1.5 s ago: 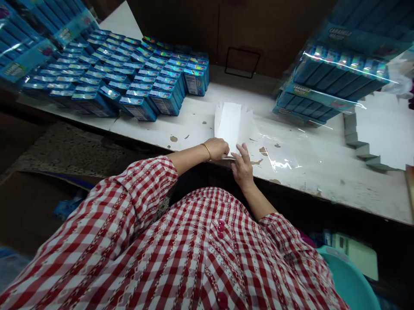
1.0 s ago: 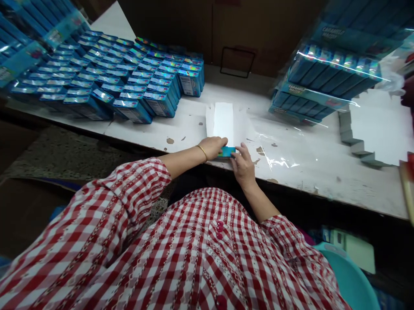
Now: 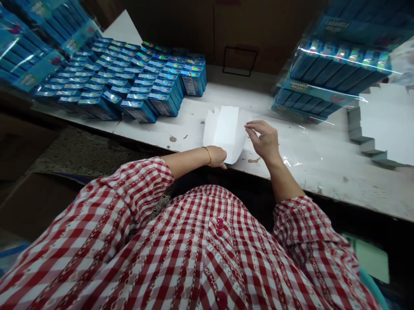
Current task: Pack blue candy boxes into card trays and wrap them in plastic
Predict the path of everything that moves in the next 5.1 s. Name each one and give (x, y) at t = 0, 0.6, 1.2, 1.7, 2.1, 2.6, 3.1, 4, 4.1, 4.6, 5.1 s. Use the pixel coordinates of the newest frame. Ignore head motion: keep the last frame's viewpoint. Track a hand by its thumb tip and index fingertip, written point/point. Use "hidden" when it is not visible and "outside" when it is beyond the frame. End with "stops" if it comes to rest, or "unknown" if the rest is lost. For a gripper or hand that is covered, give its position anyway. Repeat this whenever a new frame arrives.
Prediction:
white and blue card tray: (225, 133) (219, 149) (222, 152) (220, 156) (220, 156) (219, 159) (213, 134) (216, 128) (216, 130) (215, 133) (212, 135)
left hand: (226, 164)/(220, 162) (209, 128)/(209, 126) (215, 134)/(220, 136) (223, 133)/(220, 131) unknown
right hand: (246, 128)/(241, 128) (216, 152)/(214, 146) (239, 131)/(241, 127) (233, 133)/(229, 129) (230, 135)/(234, 128) (227, 141)/(225, 138) (240, 136)/(240, 132) (221, 138)/(223, 140) (221, 138)/(222, 139) (224, 149)/(224, 147) (230, 127)/(227, 128)

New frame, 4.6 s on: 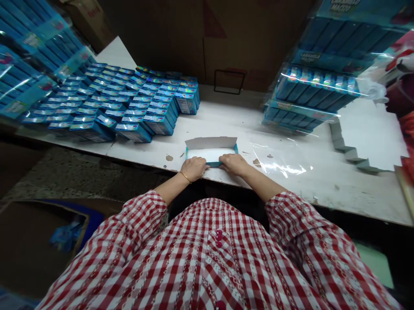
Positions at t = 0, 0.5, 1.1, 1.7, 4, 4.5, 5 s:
bunch of four blue candy boxes: (188, 94) (188, 94) (188, 94) (188, 94) (209, 110) (207, 135) (205, 137)
left hand: (209, 166)/(204, 165) (199, 137)/(197, 141) (200, 150)/(203, 150) (202, 153)/(204, 150) unknown
right hand: (220, 166)/(220, 163) (225, 145)/(222, 145) (222, 150)/(219, 151) (232, 147)/(230, 146) (220, 94)/(203, 103) (219, 120)/(207, 120) (204, 124)/(209, 109)

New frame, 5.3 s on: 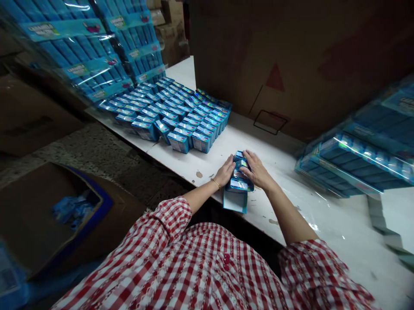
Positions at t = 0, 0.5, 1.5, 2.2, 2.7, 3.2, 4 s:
white and blue card tray: (236, 193) (234, 196) (234, 196) (230, 185) (230, 182) (233, 190) (237, 206)
bunch of four blue candy boxes: (241, 171) (241, 174) (243, 167) (243, 167) (243, 167) (247, 170) (255, 175)
pair of blue candy boxes: (201, 140) (201, 140) (199, 138) (237, 199) (236, 197) (242, 200) (252, 205)
clear plastic bag: (314, 215) (314, 215) (314, 215) (314, 215) (314, 215) (309, 220) (303, 226)
left hand: (234, 161)/(233, 154) (224, 159)/(222, 151) (182, 139)/(174, 128) (224, 204)/(227, 192) (220, 206)/(227, 196) unknown
right hand: (239, 166)/(241, 151) (237, 170)/(237, 154) (196, 145)/(200, 127) (239, 215)/(241, 189) (233, 207)/(230, 185) (284, 241)/(294, 216) (301, 257)/(294, 249)

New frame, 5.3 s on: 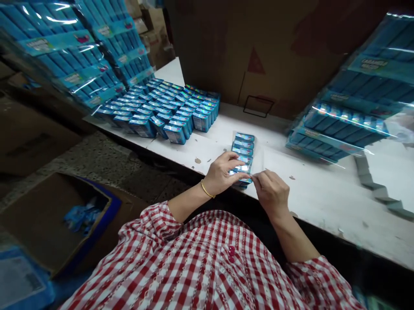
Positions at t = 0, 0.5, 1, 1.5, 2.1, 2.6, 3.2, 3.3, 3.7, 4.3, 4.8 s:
clear plastic bag: (248, 157) (239, 160) (242, 152) (247, 125) (244, 125) (244, 125) (247, 135) (248, 134) (251, 134) stops
left hand: (249, 176)/(246, 165) (235, 163)/(234, 161) (229, 152)/(231, 150) (231, 116)/(232, 116) (228, 125)/(231, 130) unknown
right hand: (252, 176)/(254, 180) (243, 165)/(251, 174) (250, 163)/(251, 170) (272, 122)/(277, 117) (254, 130)/(254, 131) (255, 144)/(251, 147) (257, 155)/(255, 156) (257, 154)/(254, 156) (262, 149)/(257, 150) (263, 147)/(260, 149) (262, 150)/(259, 155)

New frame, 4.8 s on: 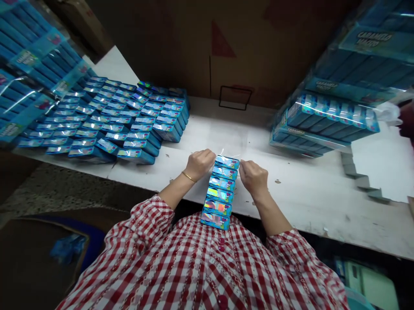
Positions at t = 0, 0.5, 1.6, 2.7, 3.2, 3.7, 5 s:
white and blue card tray: (220, 197) (220, 197) (220, 197) (214, 176) (213, 174) (213, 181) (338, 111)
bunch of four blue candy boxes: (223, 178) (223, 178) (223, 178) (212, 170) (214, 165) (214, 173) (366, 81)
pair of blue candy boxes: (217, 214) (217, 214) (217, 214) (201, 194) (203, 187) (202, 192) (321, 78)
clear plastic bag: (227, 142) (225, 157) (220, 186) (213, 170) (212, 169) (212, 175) (340, 86)
white and blue card tray: (384, 161) (384, 161) (384, 161) (384, 161) (384, 161) (384, 161) (392, 156)
left hand: (215, 158)/(212, 161) (210, 168)/(209, 165) (194, 217)/(192, 222) (188, 196)/(187, 197) (188, 196)/(187, 197) (192, 211)/(194, 207) (347, 45)/(344, 38)
right hand: (241, 164)/(240, 167) (239, 174)/(238, 176) (235, 221)/(237, 227) (197, 215)/(191, 205) (198, 213)/(192, 205) unknown

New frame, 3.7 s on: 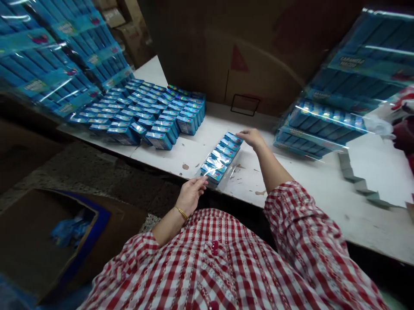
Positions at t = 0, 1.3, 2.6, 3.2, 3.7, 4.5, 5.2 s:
white and blue card tray: (223, 164) (328, 113) stops
bunch of four blue candy boxes: (226, 150) (309, 109) stops
pair of blue candy boxes: (213, 170) (314, 90) stops
clear plastic bag: (222, 159) (329, 97) stops
white and blue card tray: (380, 165) (383, 161) (215, 159) (222, 163) (221, 163) (215, 158) (214, 152)
left hand: (206, 179)/(205, 180) (329, 64)/(328, 60) (200, 171)/(192, 157) (208, 179)/(206, 182) (207, 180)/(205, 182) (218, 179)/(214, 181) (214, 176)/(212, 178)

